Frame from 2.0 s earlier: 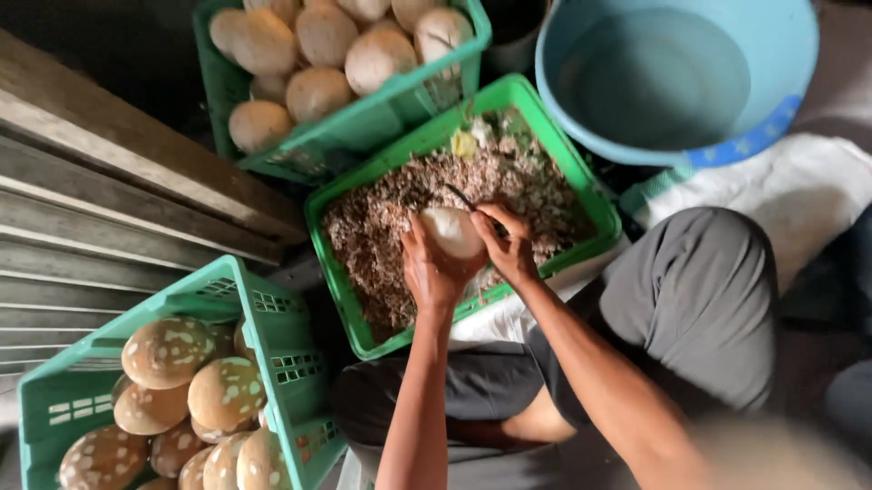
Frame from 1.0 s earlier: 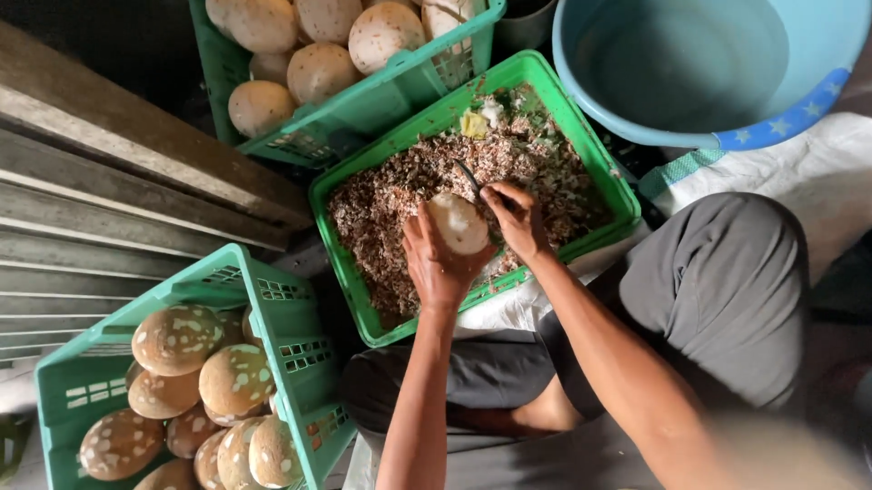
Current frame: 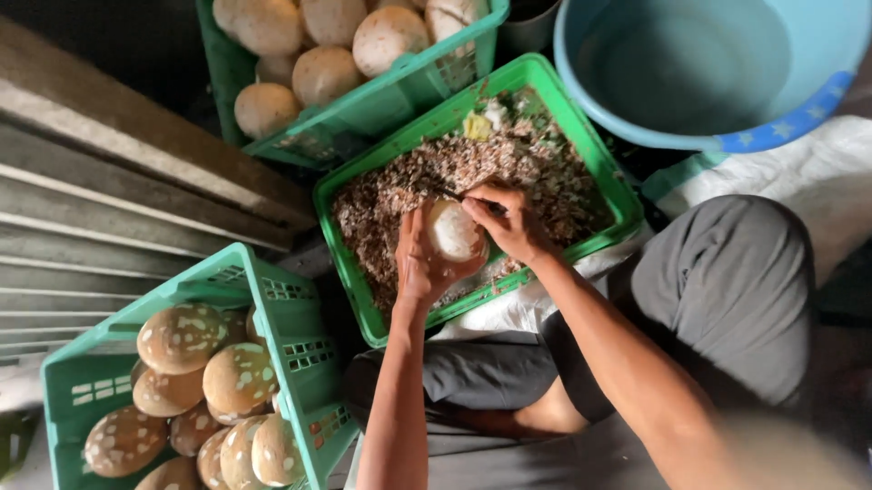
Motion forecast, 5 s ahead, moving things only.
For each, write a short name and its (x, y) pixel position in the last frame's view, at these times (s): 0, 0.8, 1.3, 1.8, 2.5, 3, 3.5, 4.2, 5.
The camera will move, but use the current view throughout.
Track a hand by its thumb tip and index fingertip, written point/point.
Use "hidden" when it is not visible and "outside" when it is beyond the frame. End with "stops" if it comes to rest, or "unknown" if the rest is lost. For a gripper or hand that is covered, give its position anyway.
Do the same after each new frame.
dark metal peeler: (452, 196) (419, 197) (454, 167) (437, 191) (415, 233) (427, 215) (439, 199) (433, 210) (431, 231)
left hand: (482, 267)/(436, 199) (488, 259)/(416, 202) (481, 245)/(435, 203) (488, 254)/(434, 200) (471, 239)/(431, 200) (487, 258)/(433, 197) (497, 252)/(438, 206) (491, 258)/(435, 196) (494, 252)/(432, 202)
right hand: (464, 203)/(462, 206) (438, 198)/(436, 197) (466, 177)/(463, 184) (452, 191)/(450, 192) (427, 227)/(427, 228) (453, 205)/(455, 208) (455, 199)/(453, 199) (456, 212)/(453, 215) (455, 228)/(451, 227)

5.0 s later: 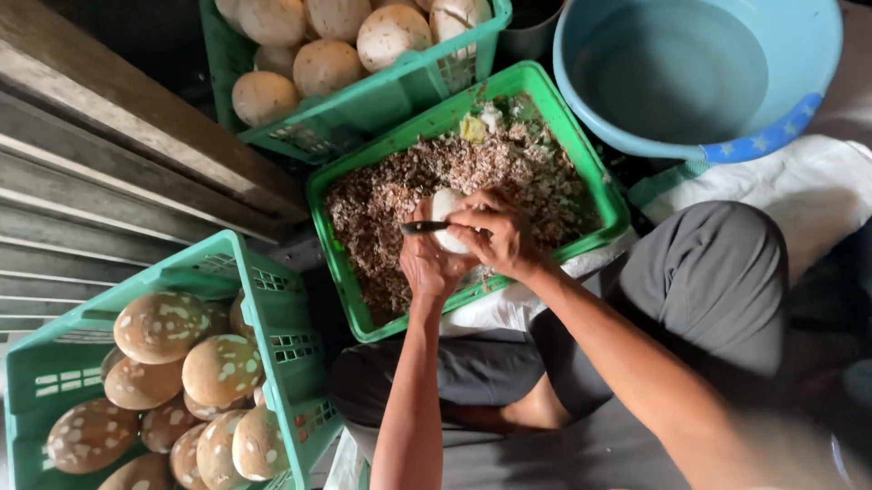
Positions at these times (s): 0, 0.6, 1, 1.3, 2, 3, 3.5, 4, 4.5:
peeled white coconut: (450, 222) (452, 231) (458, 225) (464, 224) (462, 219) (464, 223) (463, 216) (467, 222) (465, 232)
dark metal peeler: (428, 226) (405, 217) (484, 164) (476, 170) (456, 183) (457, 199) (457, 207) (468, 189) hidden
left hand: (488, 251)/(427, 199) (489, 249)/(428, 206) (475, 265)/(416, 201) (497, 257)/(442, 187) (488, 250)/(431, 190) (494, 248)/(429, 194) (489, 232)/(432, 191) (501, 244)/(431, 197) (503, 251)/(429, 201)
right hand: (451, 224)/(448, 223) (429, 214)/(433, 220) (482, 175)/(484, 181) (463, 199)/(460, 201) (467, 189)/(463, 192) (470, 206)/(470, 200) (472, 212)/(471, 206) (475, 203)/(474, 203) (441, 212)/(441, 218)

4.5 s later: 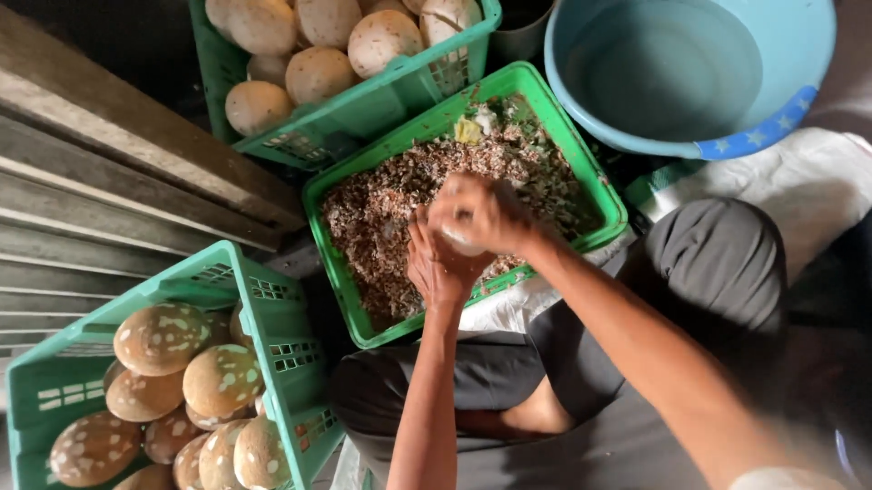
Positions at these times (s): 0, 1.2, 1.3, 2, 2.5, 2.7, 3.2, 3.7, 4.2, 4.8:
peeled white coconut: (461, 235) (453, 231) (446, 231) (446, 223) (449, 231) (455, 229) (461, 235) (448, 223) (450, 218) (455, 218)
dark metal peeler: hidden (476, 166) (405, 228) (412, 227) (429, 228) (449, 189) (464, 184) (440, 215) (417, 222) (457, 189)
left hand: (499, 254)/(424, 206) (480, 249)/(426, 197) (480, 249)/(428, 200) (478, 238)/(427, 195) (469, 252)/(423, 209) (485, 248)/(425, 204) (484, 268)/(442, 195) (483, 244)/(431, 204) (484, 241)/(425, 199) (485, 233)/(425, 195)
right hand: (434, 217)/(435, 223) (483, 180)/(481, 184) (446, 224)/(447, 228) (441, 226)/(436, 223) (448, 226)/(448, 227) (456, 201)/(460, 201) (470, 196)/(465, 198) (464, 223)/(462, 224) (444, 217)/(443, 220) (462, 199)/(463, 200)

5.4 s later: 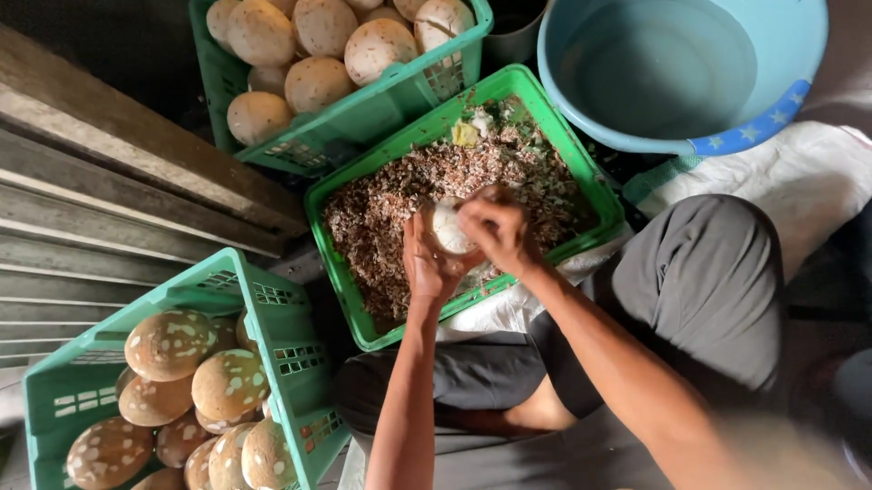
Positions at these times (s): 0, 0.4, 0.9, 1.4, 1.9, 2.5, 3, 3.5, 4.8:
dark metal peeler: (444, 203) (413, 222) (420, 223) (425, 209) (405, 231) (427, 209) hidden hidden (426, 200)
left hand: (484, 250)/(429, 203) (490, 250)/(429, 206) (496, 250)/(432, 207) (489, 244)/(428, 204) (499, 248)/(431, 210) (460, 231)/(424, 207) (484, 250)/(426, 204) stops
right hand: (457, 217)/(455, 218) (428, 217)/(433, 216) (441, 222)/(442, 223) (437, 217)/(434, 223) (426, 220)/(426, 225) (445, 213)/(442, 212) (437, 209)/(429, 205) (429, 233)/(428, 237) (449, 204)/(443, 202)

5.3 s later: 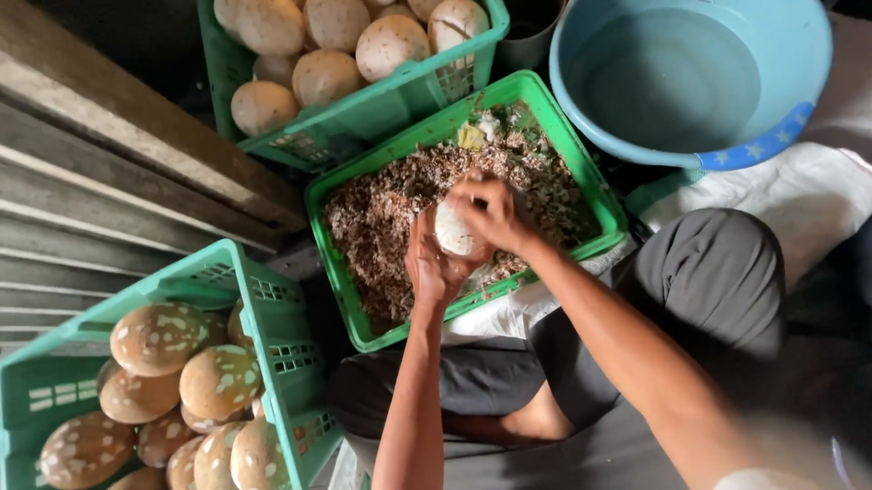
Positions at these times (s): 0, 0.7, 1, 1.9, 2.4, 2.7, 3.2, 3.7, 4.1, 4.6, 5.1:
dark metal peeler: (441, 195) (467, 185) (465, 187) (458, 195) (464, 182) (468, 174) (430, 226) (457, 194) (428, 208) (451, 194) (483, 163)
left hand: (493, 247)/(441, 206) (496, 264)/(441, 203) (492, 258)/(442, 212) (493, 259)/(435, 207) (485, 258)/(435, 215) (480, 253)/(435, 223) (492, 250)/(451, 200) (493, 256)/(440, 202) (495, 259)/(442, 211) (493, 260)/(441, 202) (489, 267)/(449, 196)
right hand: (448, 202)/(446, 205) (472, 196)/(473, 192) (451, 212)/(450, 216) (467, 205)/(468, 205) (437, 219)/(435, 220) (483, 190)/(481, 195) (448, 228)/(445, 226) (471, 208)/(468, 214) (450, 202)/(449, 204) (469, 198)/(466, 194) (485, 182)/(490, 184)

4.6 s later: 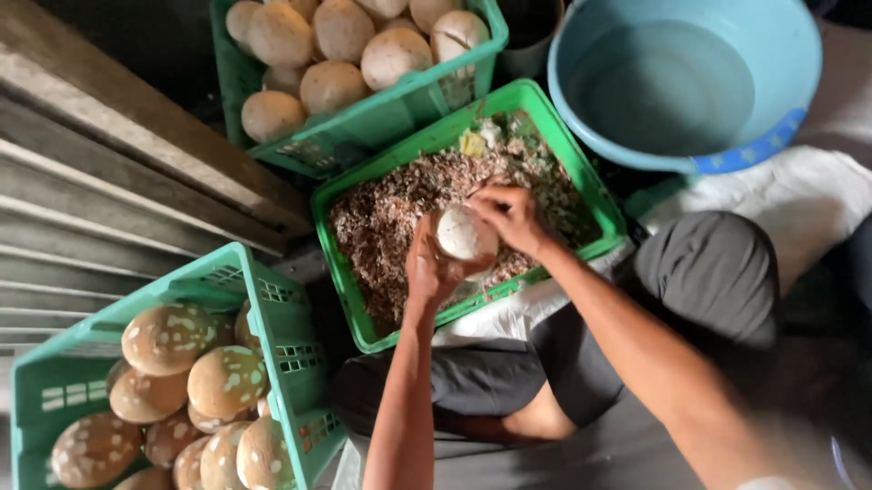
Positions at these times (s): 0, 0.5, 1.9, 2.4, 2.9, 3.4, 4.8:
dark metal peeler: (454, 199) (484, 169) (430, 208) (441, 211) (442, 207) (437, 204) (464, 201)
right hand: (471, 203)/(467, 198) (486, 187)/(491, 189) (451, 215)/(452, 221) (452, 220)/(452, 224) (455, 211)/(453, 216) (452, 207)/(450, 209) (502, 199)/(474, 201)

